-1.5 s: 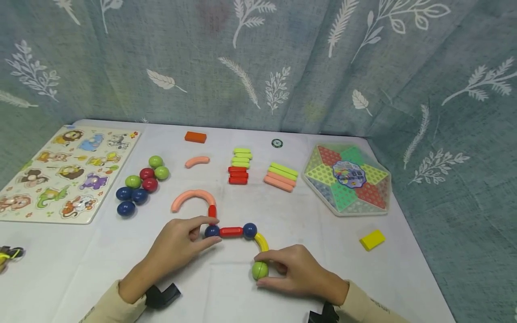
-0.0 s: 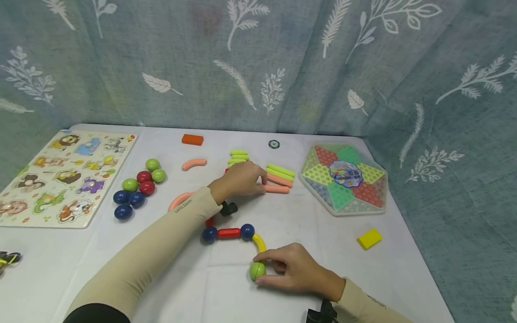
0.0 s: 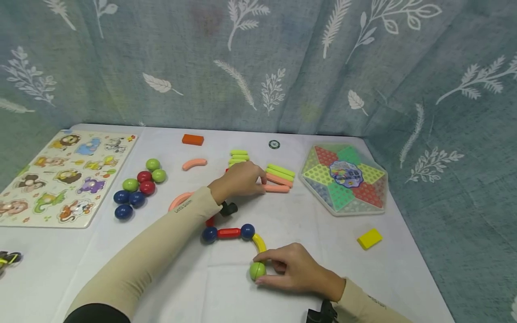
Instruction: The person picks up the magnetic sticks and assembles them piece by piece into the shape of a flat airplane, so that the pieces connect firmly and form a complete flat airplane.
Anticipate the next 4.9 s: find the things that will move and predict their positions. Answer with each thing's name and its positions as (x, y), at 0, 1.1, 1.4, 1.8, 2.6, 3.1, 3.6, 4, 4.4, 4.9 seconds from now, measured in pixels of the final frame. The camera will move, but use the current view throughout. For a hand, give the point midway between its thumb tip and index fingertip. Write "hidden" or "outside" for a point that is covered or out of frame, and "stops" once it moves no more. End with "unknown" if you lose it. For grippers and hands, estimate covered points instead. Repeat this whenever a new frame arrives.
long pink magnetic stick: (275, 188) (222, 255) (226, 263) (229, 267) stops
dark blue magnetic ball: (124, 212) (124, 212) (124, 212) (124, 212) (124, 212) (124, 212) (124, 212) (125, 212) (148, 235) (199, 269)
left hand: (256, 189) (200, 259) (206, 266) (208, 273) (209, 274) (197, 258) (104, 211) (114, 216) (138, 236) (187, 270)
right hand: (246, 271) (246, 271) (246, 267) (246, 264) (237, 267) stops

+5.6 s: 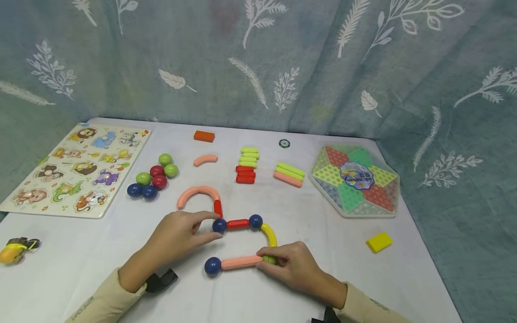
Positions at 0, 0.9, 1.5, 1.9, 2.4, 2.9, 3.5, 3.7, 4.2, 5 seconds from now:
short red magnetic stick: (245, 180) (245, 180) (245, 180) (246, 181) (221, 196) (214, 239) (217, 242) stops
left hand: (210, 229) (215, 214) (235, 180) (235, 182) (211, 200) (203, 244) (208, 243) (212, 242) (212, 242) (225, 219)

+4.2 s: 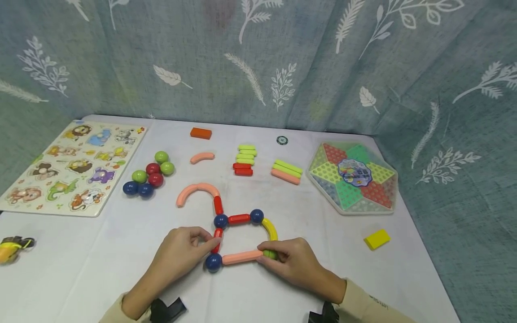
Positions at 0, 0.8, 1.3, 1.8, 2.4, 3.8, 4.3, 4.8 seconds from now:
long pink magnetic stick: (242, 257) (241, 257) (246, 252) (246, 252) (254, 253) stops
dark blue magnetic ball: (213, 262) (213, 261) (219, 259) (219, 255) (227, 255) (223, 252) stops
short red magnetic stick: (217, 240) (217, 240) (218, 240) (220, 236) (230, 234) stops
left hand: (208, 241) (221, 217) (218, 220) (222, 217) (227, 212) (184, 191) (183, 167) (242, 165)
right hand: (249, 253) (247, 255) (252, 249) (252, 251) (261, 249) (194, 181) (196, 180) (204, 183)

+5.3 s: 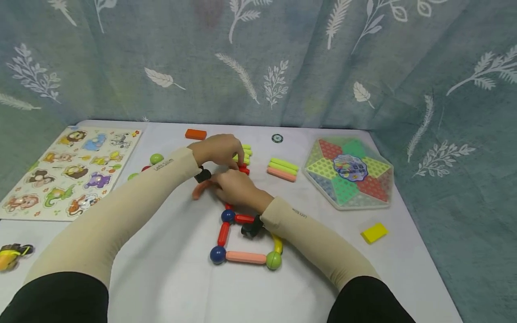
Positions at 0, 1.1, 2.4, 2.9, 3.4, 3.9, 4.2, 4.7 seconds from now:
long pink magnetic stick: (246, 257) (246, 257) (246, 257) (246, 257) (246, 257) (246, 257) (246, 257) (248, 247)
short red magnetic stick: (242, 170) (206, 162) (183, 207) (192, 206) (189, 198) (188, 193) (189, 190) (194, 194)
left hand: (232, 168) (193, 167) (173, 218) (179, 215) (178, 206) (175, 200) (178, 197) (184, 200)
right hand: (204, 187) (194, 187) (193, 186) (200, 181) (211, 181) (223, 199) (243, 249) (252, 252)

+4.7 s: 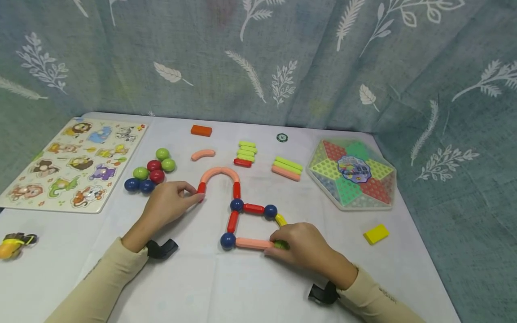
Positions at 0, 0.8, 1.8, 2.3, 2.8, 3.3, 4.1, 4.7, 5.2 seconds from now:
long pink magnetic stick: (254, 243) (256, 244) (256, 244) (256, 243) (265, 242) (257, 246) stops
dark blue magnetic ball: (147, 186) (147, 186) (147, 186) (147, 186) (147, 186) (144, 188) (160, 194) (202, 215) (207, 209)
left hand: (191, 196) (224, 190) (221, 191) (197, 191) (197, 194) (146, 187) (151, 196) (191, 217) (197, 211)
right hand: (258, 248) (249, 209) (249, 210) (252, 244) (261, 241) (219, 197) (198, 192) stops

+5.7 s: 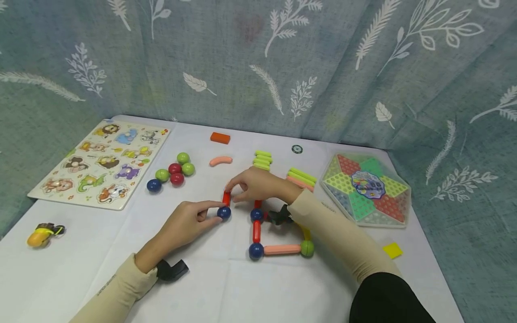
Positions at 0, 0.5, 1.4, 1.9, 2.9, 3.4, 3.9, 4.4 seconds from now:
magnetic stick and ball assembly: (268, 216) (272, 216) (280, 215) (280, 215) (281, 215) (281, 214) (280, 215) hidden
short red magnetic stick: (259, 170) (259, 170) (259, 170) (259, 170) (259, 171) (216, 172) (197, 211) (206, 212)
left hand: (213, 213) (211, 213) (217, 171) (251, 167) (248, 171) (207, 175) (186, 213) (197, 213)
right hand: (221, 197) (224, 211) (215, 211) stops

